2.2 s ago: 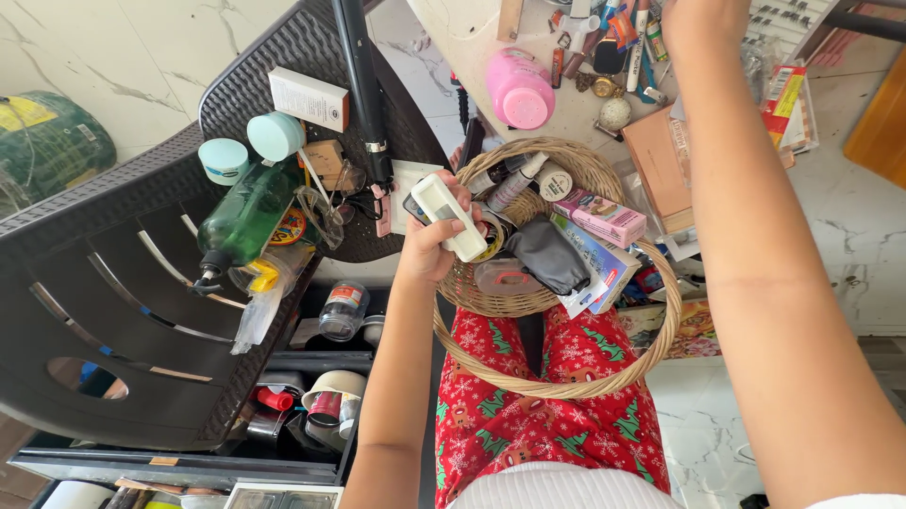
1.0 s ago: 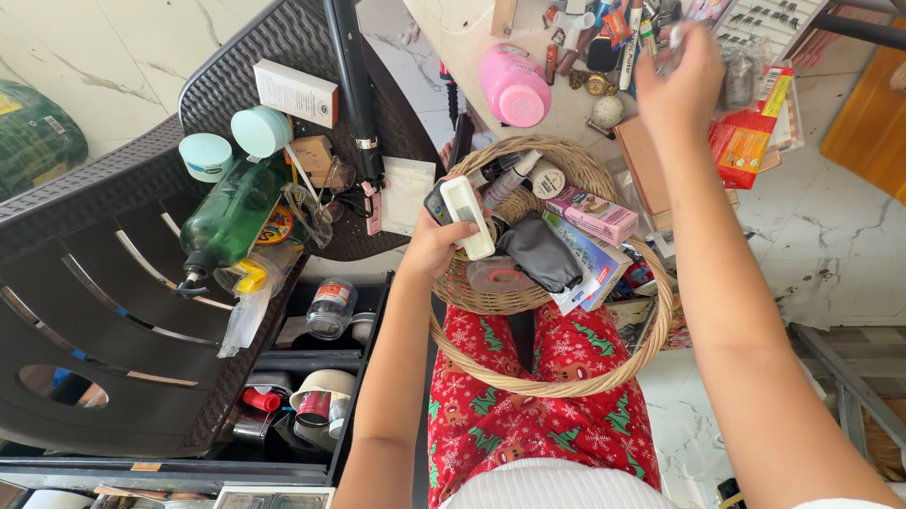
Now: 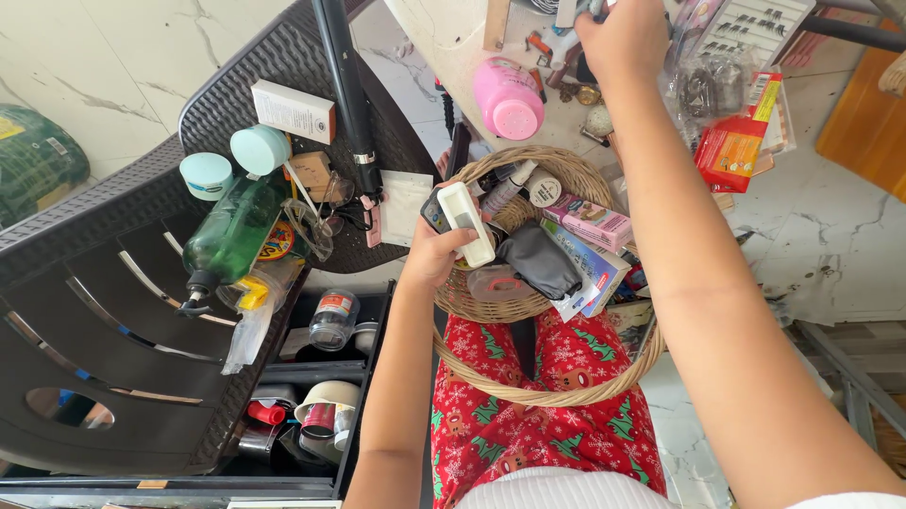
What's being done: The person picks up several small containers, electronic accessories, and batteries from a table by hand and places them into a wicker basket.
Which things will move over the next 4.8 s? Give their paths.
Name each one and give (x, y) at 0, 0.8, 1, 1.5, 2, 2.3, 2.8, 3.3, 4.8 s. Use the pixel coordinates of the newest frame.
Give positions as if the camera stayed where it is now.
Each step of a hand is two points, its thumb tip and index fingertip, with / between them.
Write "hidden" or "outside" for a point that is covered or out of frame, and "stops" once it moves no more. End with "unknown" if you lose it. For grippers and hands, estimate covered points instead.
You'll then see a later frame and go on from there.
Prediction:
white and black handheld devices: (462, 222) (464, 217) (463, 221) (465, 221) (464, 220) (482, 225) (471, 212) (489, 172) (447, 272)
bunch of white markers and pens: (602, 7) (635, 6) (614, 5) (624, 17) (671, 26) (562, 84) (552, 94) (636, 113) (478, 305)
left hand: (472, 236)/(463, 187) (473, 231)/(466, 183) (475, 234)/(466, 185) (476, 231)/(468, 186) (474, 231)/(466, 185) (489, 236)/(484, 193) (485, 225)/(474, 169) (490, 193)/(476, 96) (450, 283)/(442, 239)
right hand: (586, 19)/(611, 14) (623, 33)/(646, 6) (609, 40)/(632, 11) (591, 15)/(602, 12) (627, 15)/(630, 12) (569, 98)/(556, 78) (566, 105)/(561, 80) (614, 99)/(611, 101) (495, 322)/(502, 303)

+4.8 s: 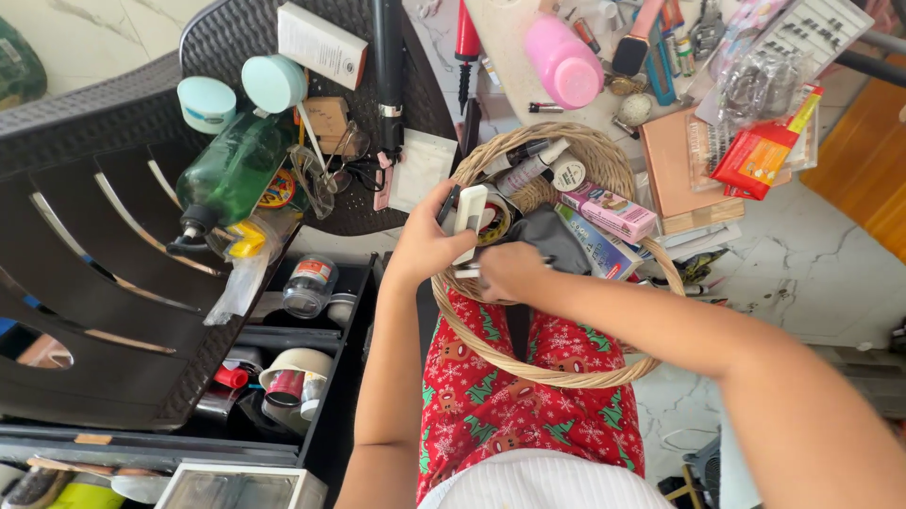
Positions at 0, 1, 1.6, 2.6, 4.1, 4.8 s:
white and black handheld devices: (466, 222) (526, 237) (514, 225) (543, 238) (451, 339) (475, 281)
bunch of white markers and pens: (476, 271) (609, 210) (610, 180) (595, 240) (470, 260) hidden
clear plastic box: hidden (562, 224) (564, 206) (552, 199) (537, 231) (537, 231)
left hand: (469, 233)/(465, 187) (525, 250)/(532, 211) (515, 234)/(535, 185) (519, 258)/(572, 224) (458, 338)/(456, 309) (494, 295)/(473, 268)
right hand: (491, 291)/(501, 273) (570, 218)/(591, 210) (562, 207)/(599, 191) (557, 228)/(584, 212) (491, 281)/(467, 247) (503, 300)/(477, 258)

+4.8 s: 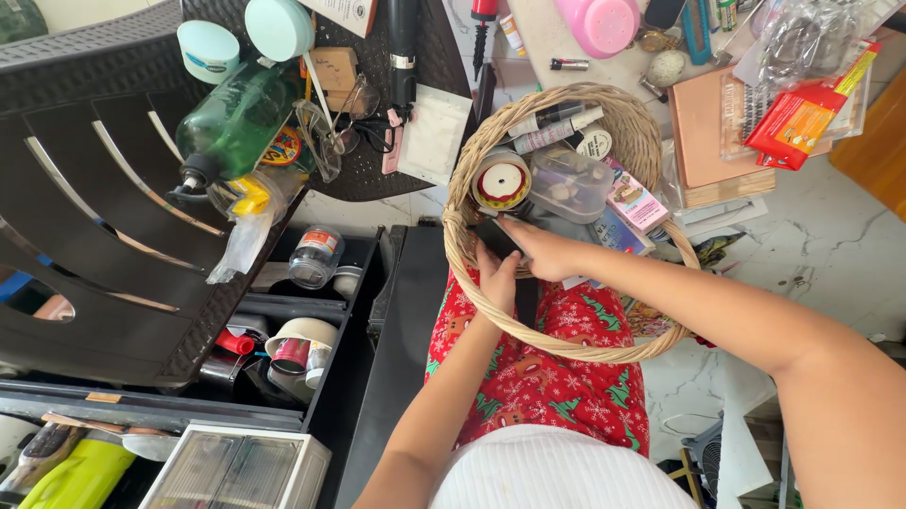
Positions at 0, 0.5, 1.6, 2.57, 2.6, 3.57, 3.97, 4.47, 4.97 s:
blue utility cutter: (697, 28) (697, 28) outside (474, 216) stops
small orange packet: hidden hidden outside outside outside outside (533, 224) (483, 239) (483, 239)
left hand: (516, 257)/(492, 232) (385, 242)/(385, 238) (650, 60)/(647, 39) (416, 183)/(409, 171) (416, 184)/(410, 172) (417, 195)/(416, 186) (436, 192)/(433, 182) (441, 231)/(431, 221) (425, 202)/(408, 179)
right hand: (527, 261)/(498, 218) (644, 94)/(641, 76) (658, 28)/(680, 10) (518, 227)/(517, 215) (535, 210)/(537, 203) outside (539, 235)/(540, 216) (661, 55)/(653, 59) unknown

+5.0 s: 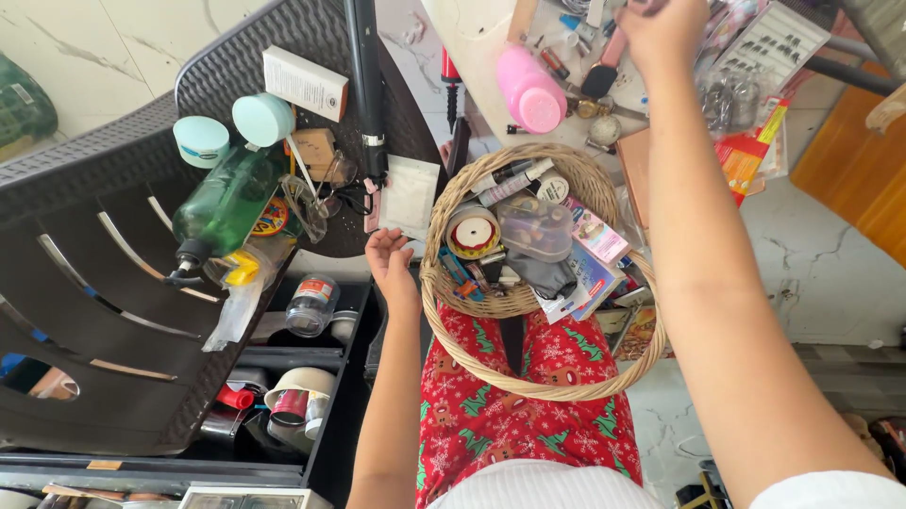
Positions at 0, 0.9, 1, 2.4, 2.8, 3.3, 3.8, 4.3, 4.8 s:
pink-strap smartwatch: (599, 81) (599, 81) (599, 81) (599, 81) (599, 81) (599, 81) (599, 81) (599, 81) (621, 62)
silver metal watch: hidden hidden hidden hidden (611, 31) (544, 202) hidden hidden hidden
left hand: (404, 251)/(388, 230) (404, 240)/(391, 223) (404, 241)/(390, 224) (403, 239)/(387, 220) (402, 235)/(388, 216) (409, 233)/(397, 214) (402, 227)/(394, 211) (518, 120)/(500, 120) (526, 109)/(529, 88)

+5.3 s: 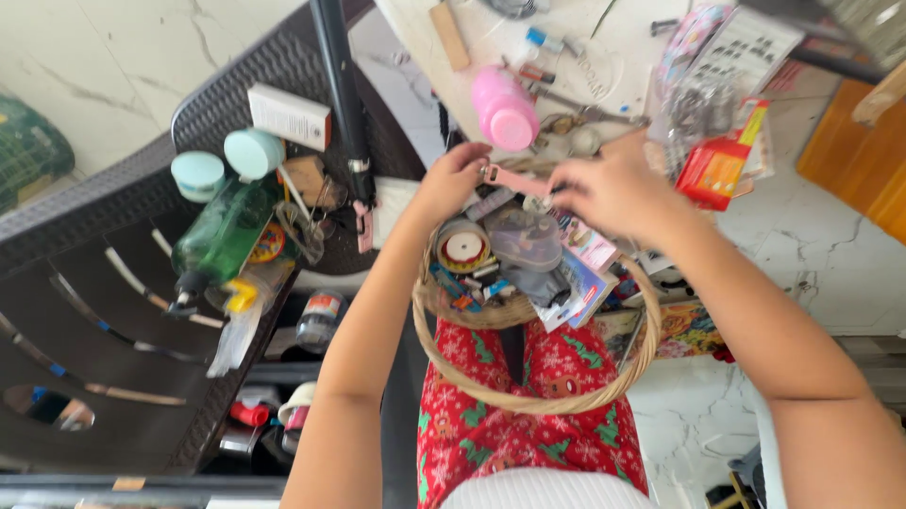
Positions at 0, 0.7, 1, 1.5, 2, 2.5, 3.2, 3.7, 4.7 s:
pink-strap smartwatch: (555, 192) (467, 302) stops
flat wooden piece: (450, 35) (450, 35) (450, 35) (450, 35) (450, 35) (450, 35) (434, 57) (422, 63) hidden
bunch of metal wristwatches: (563, 123) (563, 123) (556, 129) (601, 181) (446, 301) stops
small blue tube: (544, 40) (544, 40) (544, 40) (544, 40) (544, 40) (544, 40) (544, 40) (515, 96) hidden
wicker basket: (512, 243) (512, 252) (515, 252) (510, 250) (514, 253) (512, 253) (493, 277) stops
left hand: (486, 160)/(492, 146) (454, 212)/(455, 194) (490, 211)/(499, 191) (439, 209)/(436, 187) (454, 215)/(447, 191) (441, 212)/(437, 182) (450, 84)/(427, 29) (433, 76)/(418, 48) (556, 35)/(561, 26)
right hand: (560, 202)/(557, 186) (573, 149)/(586, 98) (562, 135)/(562, 103) (601, 200)/(595, 187) (507, 273)/(507, 259) (513, 151)/(536, 147) (535, 121)/(538, 89) (519, 121)/(505, 108) (571, 105)/(578, 101)

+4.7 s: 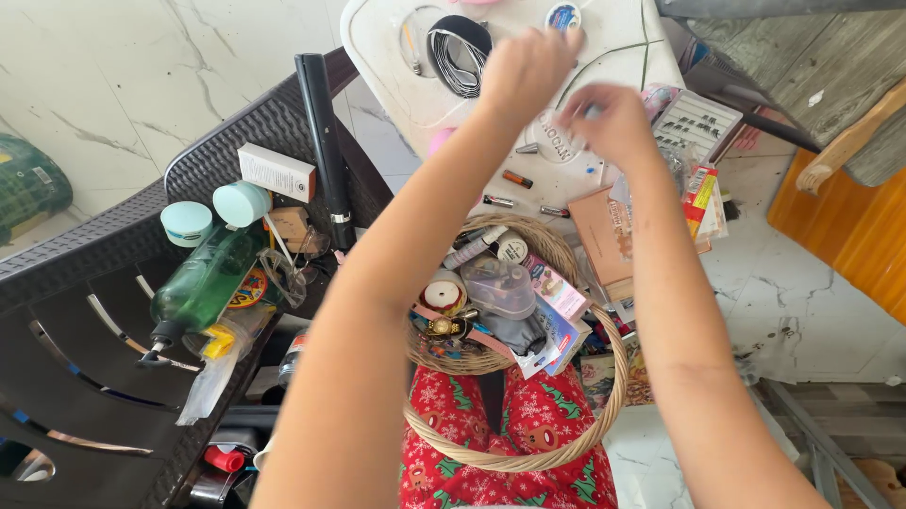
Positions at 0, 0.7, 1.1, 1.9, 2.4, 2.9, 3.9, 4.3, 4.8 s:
small blue tube: hidden (595, 177) hidden hidden hidden (635, 83) (640, 298) (628, 307) hidden
orange and black battery: (517, 180) hidden hidden hidden hidden hidden (638, 274) (627, 286) hidden
black battery: (573, 53) (573, 53) (573, 53) (573, 53) (571, 58) (612, 68) (650, 249) (632, 268) hidden
small silver and black tube: (498, 201) (533, 182) (549, 174) (529, 132) hidden hidden hidden (567, 138) hidden
left hand: (552, 62)/(556, 53) (510, 194)/(518, 186) (525, 173)/(523, 172) (558, 148)/(551, 144) (572, 157)/(569, 155) (556, 157)/(558, 158) (573, 165)/(585, 155) (581, 160)/(590, 155) (507, 339)/(520, 319)
right hand: (568, 128)/(575, 124) (578, 186)/(588, 177) (679, 103)/(677, 92) (616, 111)/(618, 97) (579, 76)/(584, 57) (606, 89)/(616, 78) (643, 266)/(643, 252) (623, 286)/(616, 267) (496, 362)/(483, 342)

